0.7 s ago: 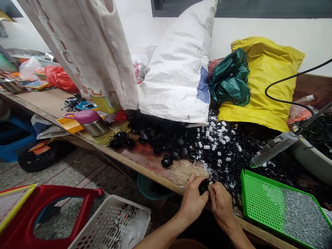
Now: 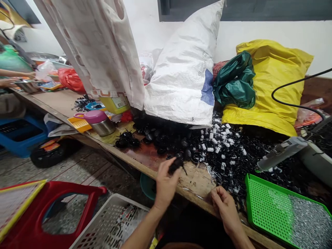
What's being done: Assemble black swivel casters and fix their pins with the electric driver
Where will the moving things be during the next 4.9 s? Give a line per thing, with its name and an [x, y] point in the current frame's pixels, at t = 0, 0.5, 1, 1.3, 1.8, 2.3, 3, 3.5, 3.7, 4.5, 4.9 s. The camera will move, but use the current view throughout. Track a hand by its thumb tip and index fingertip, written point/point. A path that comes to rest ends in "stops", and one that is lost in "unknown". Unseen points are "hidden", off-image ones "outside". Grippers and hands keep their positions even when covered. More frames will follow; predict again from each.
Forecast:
black round caster assembly: [177, 164] [160, 159] [146, 154] [139, 152] stops
black round caster housing: [171, 162] [171, 162] [171, 162] [176, 164] [194, 175] [198, 177] [197, 174] stops
small white plastic insert: hidden hidden hidden hidden hidden hidden [213, 171] [214, 198] [213, 201] [214, 196] [213, 202]
right hand: [212, 191]/[214, 199] [211, 197]/[211, 204] [211, 198]/[211, 204] [210, 199]/[210, 205] [215, 187]/[212, 188] [205, 153]/[207, 156] [216, 168]/[218, 172] [220, 196]/[210, 193] [217, 202]/[212, 203] [221, 201]/[219, 206] [224, 205]/[219, 208]

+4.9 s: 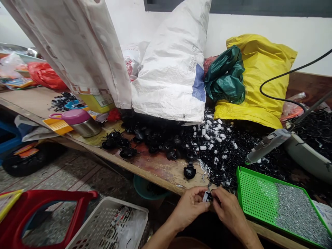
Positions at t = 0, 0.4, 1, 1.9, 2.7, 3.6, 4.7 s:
small white plastic insert: [206, 197] [203, 193] [201, 185] [200, 185] [200, 187] [199, 184] [198, 184]
left hand: [212, 205]/[211, 192] [205, 201]/[207, 188] [205, 190]/[204, 180] [204, 189]/[202, 181] [203, 191]/[201, 182] [202, 188]/[200, 180] [201, 188]/[200, 180]
right hand: [216, 199]/[211, 202] [212, 170]/[210, 173] [219, 166]/[218, 168] [218, 173]/[216, 177] [209, 175]/[208, 178] [215, 173]/[213, 177] unknown

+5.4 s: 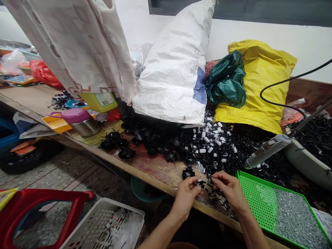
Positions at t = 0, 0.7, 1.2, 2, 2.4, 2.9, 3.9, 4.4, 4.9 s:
black round caster housing: [188, 174] [188, 174] [188, 174] [188, 174] [188, 175] [197, 191] [200, 206] [198, 191] [202, 189]
small white plastic insert: [200, 182] [201, 186] [202, 189] [201, 196] [204, 195] [198, 188] hidden hidden hidden
left hand: [204, 187]/[203, 178] [205, 192]/[207, 184] [207, 195]/[207, 189] [207, 201]/[205, 192] [193, 184]/[189, 170] [199, 199]/[198, 186] [209, 217]/[209, 205] [202, 189]/[200, 179] [204, 186]/[204, 177]
right hand: [212, 180]/[210, 181] [210, 191]/[208, 187] [211, 192]/[207, 188] [207, 205]/[202, 193] [207, 201]/[206, 192] [201, 193]/[200, 184] [206, 217]/[201, 205] [220, 171]/[216, 174] [222, 169]/[223, 173]

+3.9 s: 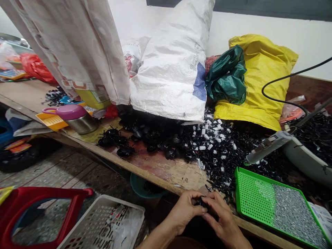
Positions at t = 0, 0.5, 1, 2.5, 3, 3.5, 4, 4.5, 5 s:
black round caster housing: [200, 203] [198, 188] [203, 186] [205, 189] [205, 188] [206, 193] [203, 189] [204, 191] [209, 193]
left hand: [209, 213]/[209, 201] [202, 186]/[200, 176] [205, 182]/[204, 174] [207, 195]/[207, 182] [210, 193]/[208, 182] [208, 195]/[209, 187] [203, 188]/[205, 182] [206, 189]/[204, 181] [204, 201]/[216, 190]
right hand: [206, 213]/[201, 202] [220, 168]/[216, 171] [222, 166]/[223, 170] [206, 199]/[203, 189] [206, 198]/[203, 186] [219, 182]/[215, 179] [225, 160]/[228, 163] [223, 168]/[223, 169] [210, 183]/[212, 183]

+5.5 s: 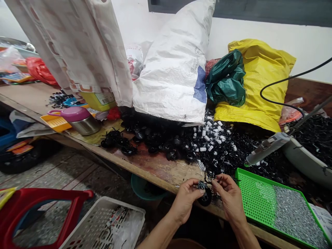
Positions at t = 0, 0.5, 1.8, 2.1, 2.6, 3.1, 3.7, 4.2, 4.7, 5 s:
black round caster housing: [204, 194] [205, 199] [195, 189] [202, 189] [200, 188] [200, 190] [199, 199] [194, 182] [192, 180] [192, 180]
left hand: [207, 193]/[206, 185] [209, 202]/[208, 190] [197, 186]/[195, 181] [203, 188]/[201, 181] [200, 185]/[197, 180] [201, 188]/[198, 182] [200, 197]/[200, 190] [199, 182]/[199, 177] [196, 179]/[195, 172] [196, 179]/[196, 173]
right hand: [213, 183]/[215, 180] [210, 195]/[208, 194] [223, 170]/[222, 170] [217, 181]/[213, 181] [216, 195]/[206, 191] [213, 197]/[203, 193] [209, 204]/[200, 202] [220, 181]/[213, 175] [229, 150]/[228, 147] [233, 151]/[235, 142]

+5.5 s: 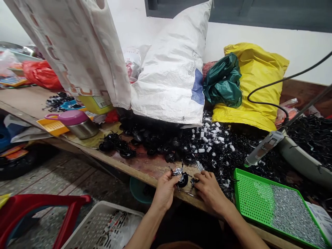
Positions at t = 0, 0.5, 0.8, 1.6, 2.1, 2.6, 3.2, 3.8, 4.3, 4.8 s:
black round caster housing: [181, 178] [189, 186] [195, 189] [190, 190] [190, 192] [141, 168] [137, 166] [133, 163] stops
left hand: [183, 174]/[181, 170] [192, 183]/[192, 176] [198, 191]/[201, 180] [196, 193]/[196, 180] [196, 198]/[198, 183] [142, 165]/[137, 163] unknown
right hand: [197, 190]/[196, 190] [199, 191]/[202, 181] [196, 199]/[198, 183] [195, 199]/[196, 185] [193, 187]/[194, 180] [193, 194]/[193, 188] [193, 194]/[192, 194] [199, 198]/[193, 195] [195, 195]/[192, 196] [194, 194]/[192, 196]

